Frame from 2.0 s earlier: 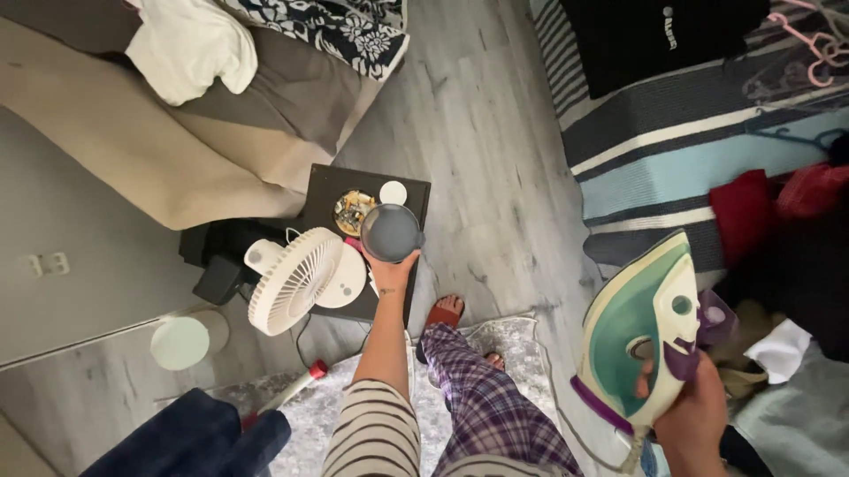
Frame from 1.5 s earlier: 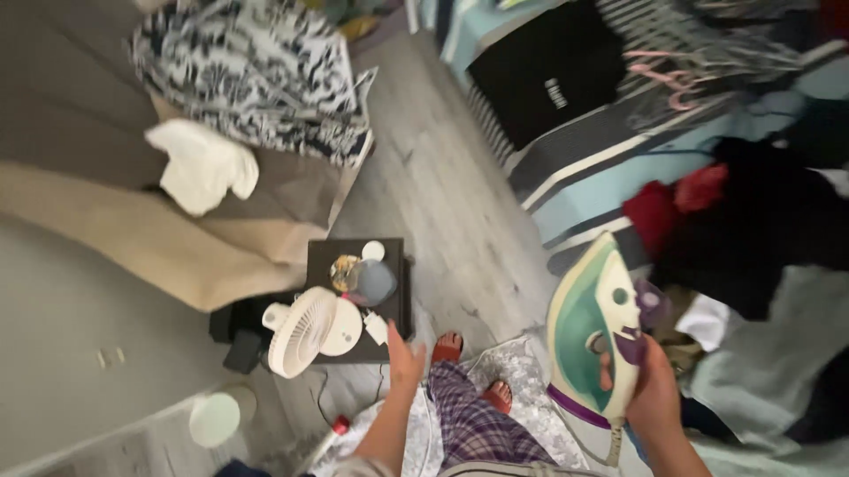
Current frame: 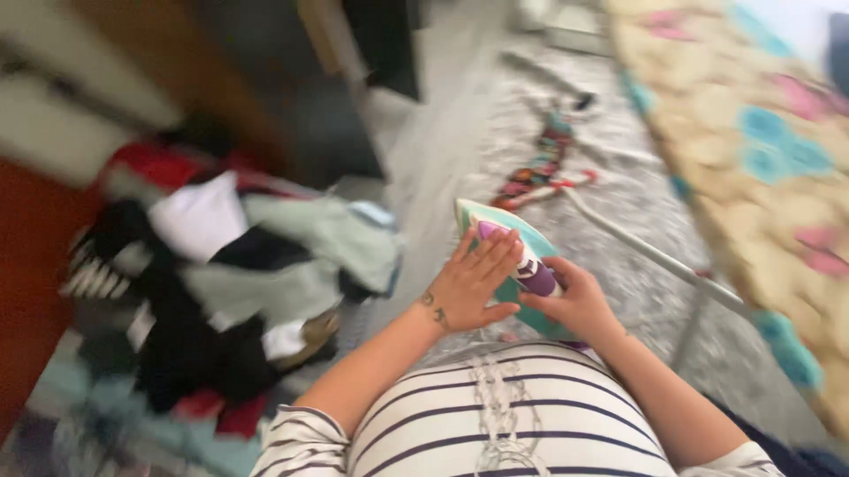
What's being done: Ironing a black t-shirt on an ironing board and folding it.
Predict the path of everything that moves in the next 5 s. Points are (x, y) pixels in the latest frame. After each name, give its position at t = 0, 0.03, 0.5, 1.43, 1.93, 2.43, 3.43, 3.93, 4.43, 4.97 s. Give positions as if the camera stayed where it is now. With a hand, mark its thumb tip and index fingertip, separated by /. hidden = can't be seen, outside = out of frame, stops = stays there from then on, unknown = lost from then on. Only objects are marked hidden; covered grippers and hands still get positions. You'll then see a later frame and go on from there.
teal, white and purple steam iron: (520, 269) (535, 267) outside hidden hidden hidden hidden hidden hidden outside
black buttoned shirt: (192, 347) (192, 347) (192, 347) (192, 347) (192, 347) (192, 347) (90, 94) (342, 4) outside (664, 50)
left hand: (518, 306)/(521, 247) (532, 304)/(538, 242) (603, 273)/(620, 239) (557, 268)/(564, 236) (362, 298)/(345, 274) (231, 347)/(227, 337) outside outside outside outside
right hand: (524, 297)/(533, 267) (537, 296)/(546, 266) outside (721, 235)/(702, 224) unknown

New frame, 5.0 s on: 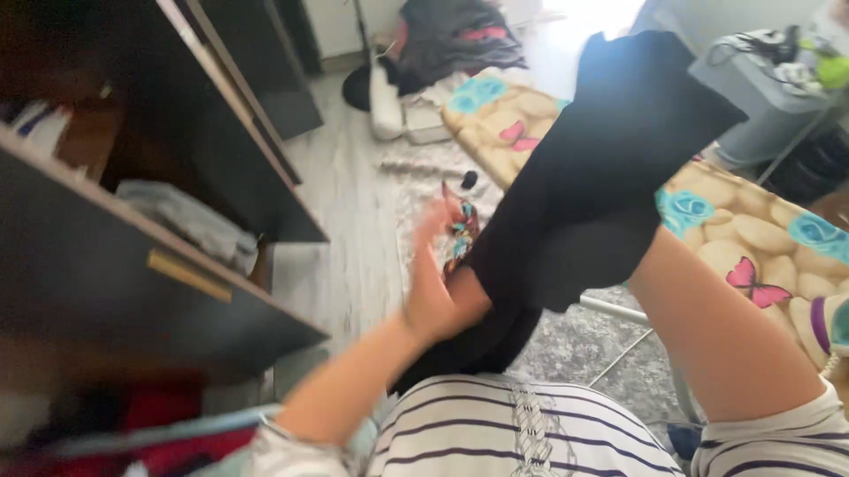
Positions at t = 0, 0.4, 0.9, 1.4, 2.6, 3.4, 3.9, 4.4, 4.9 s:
black buttoned shirt: (584, 199) (486, 136) (565, 50) (613, 141) (630, 201) (712, 58) (738, 40) (742, 28) (631, 197)
left hand: (479, 257)/(458, 199) (367, 66)/(386, 25) outside outside (503, 166)/(507, 157) outside outside outside (488, 190)/(501, 185)
right hand: (585, 163)/(569, 145) (697, 154)/(701, 124) unknown

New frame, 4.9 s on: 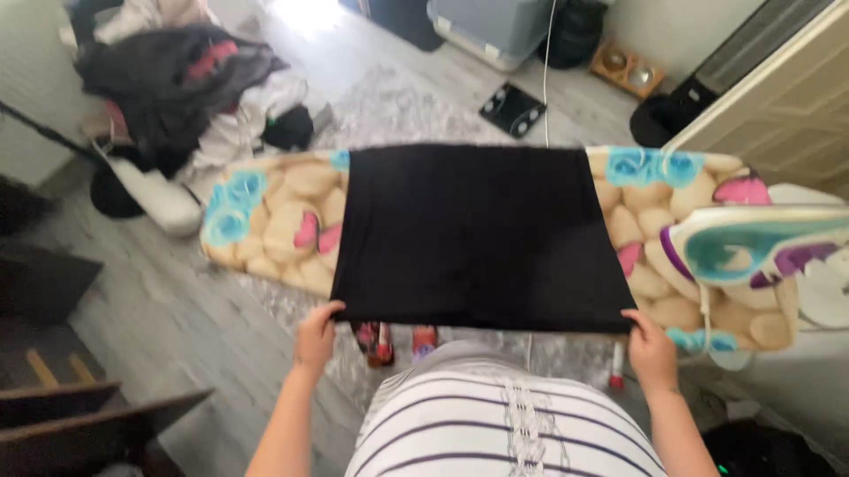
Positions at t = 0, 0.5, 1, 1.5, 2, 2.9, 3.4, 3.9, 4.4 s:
teal, white and purple steam iron: (749, 248) (749, 248) (749, 248) (749, 248) (749, 248) (745, 222) (568, 205) (605, 221) (597, 254)
black buttoned shirt: (475, 238) (475, 235) (471, 244) (476, 210) (482, 213) stops
left hand: (330, 323)/(340, 305) (350, 280)/(346, 274) (361, 165)/(349, 175) (366, 128)/(360, 131) (367, 243)/(352, 240) (569, 300)/(571, 293) (612, 307)/(611, 301) (609, 322)/(615, 310) (551, 326)/(553, 319)
right hand: (639, 327)/(629, 312) (614, 285)/(622, 292) (578, 157)/(587, 166) (598, 134)/(609, 141) (598, 257)/(614, 250) (729, 240)/(758, 230) (557, 188)/(584, 182) (594, 227)/(607, 215) (585, 267)/(599, 249)

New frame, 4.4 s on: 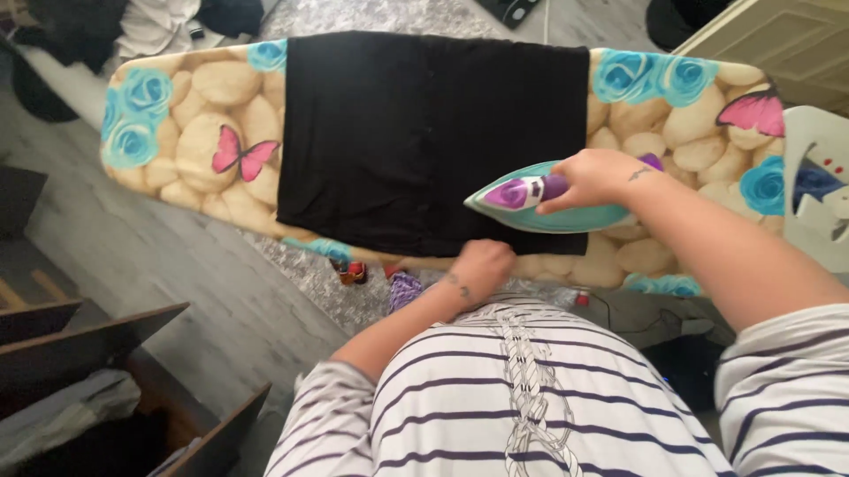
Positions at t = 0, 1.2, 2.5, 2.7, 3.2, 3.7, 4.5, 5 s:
teal, white and purple steam iron: (560, 199) (530, 231) (534, 216) (515, 216) (471, 223) (416, 190) (315, 219) (335, 203)
left hand: (505, 270)/(508, 262) (422, 268)/(427, 251) (421, 273)/(425, 259) (428, 283)/(431, 260) (306, 236)/(301, 216) (280, 236)/(281, 228) (252, 203)/(254, 192) (318, 121)/(309, 119)
right hand: (543, 215)/(564, 191) (504, 219)/(519, 231) (534, 188)/(542, 216) (503, 192)/(513, 214) (450, 199)/(459, 219) (401, 157)/(409, 182) (287, 200)/(308, 222) (315, 165)/(323, 194)

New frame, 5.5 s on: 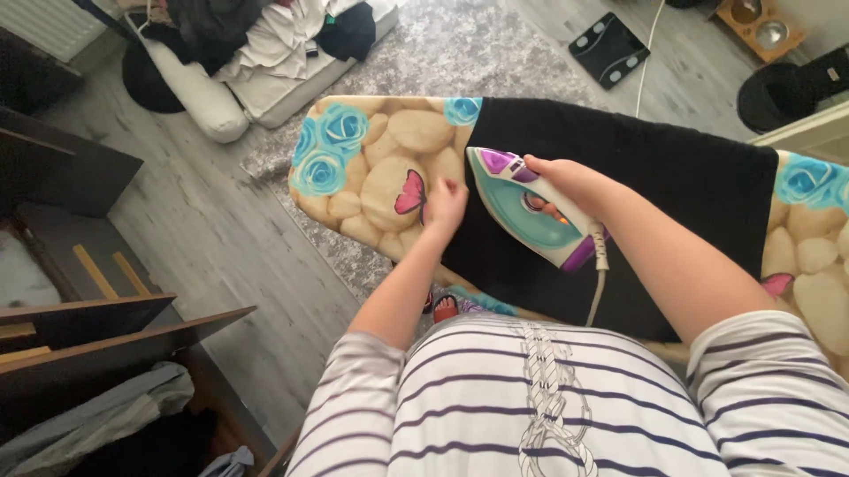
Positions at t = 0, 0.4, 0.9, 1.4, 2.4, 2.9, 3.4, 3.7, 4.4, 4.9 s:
teal, white and purple steam iron: (531, 207) (520, 254) (551, 152) (514, 239) (666, 280) (700, 323) (740, 296) (757, 215) (833, 313) outside
left hand: (466, 187)/(453, 187) (448, 250)/(439, 255) (442, 254)/(436, 260) (438, 255)/(434, 258) (433, 256)/(430, 258) (428, 245)/(424, 249) (613, 342)/(624, 312) (607, 350)/(618, 318) (582, 357)/(603, 333) (578, 359)/(600, 335)
right hand: (527, 157)/(526, 192) (507, 219)/(517, 252) (556, 99)/(548, 125) (507, 200)/(506, 228) (671, 240)/(662, 266) (690, 284)/(689, 315) (722, 266)/(713, 286) (742, 165)/(732, 192) (807, 274)/(819, 306) outside

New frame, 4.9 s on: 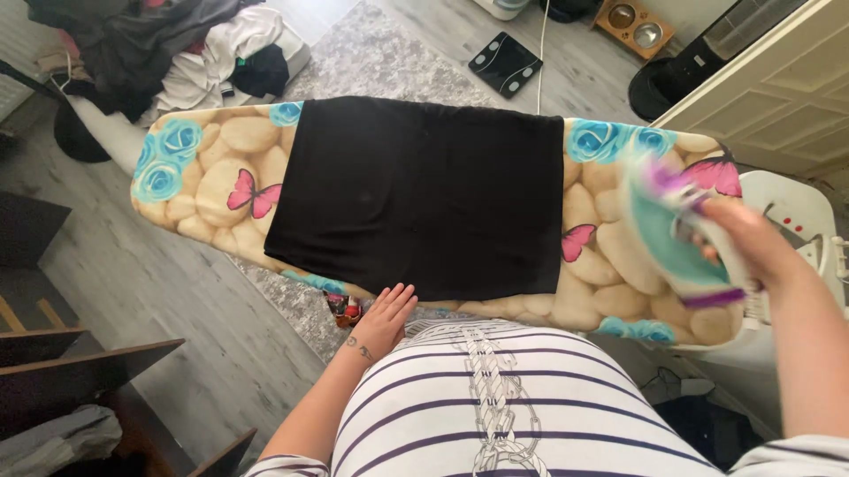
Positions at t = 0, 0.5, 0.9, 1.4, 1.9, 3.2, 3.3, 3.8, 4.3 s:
black buttoned shirt: (418, 199) (418, 199) (427, 197) (445, 135) outside (417, 205) (419, 213) (417, 219) (406, 206)
left hand: (402, 322)/(415, 296) (388, 313)/(396, 295) (293, 229)/(266, 217) (249, 83)/(259, 89) outside (262, 251)/(264, 250) (269, 198)/(268, 196) (293, 108)/(299, 113) (235, 174)/(221, 171)
right hand: (693, 211)/(683, 222) (660, 234)/(678, 224) (558, 275)/(583, 263) (637, 121)/(629, 108) outside (554, 301)/(562, 299) (556, 240)/(564, 239) (563, 129)/(565, 129) (575, 189)/(595, 191)

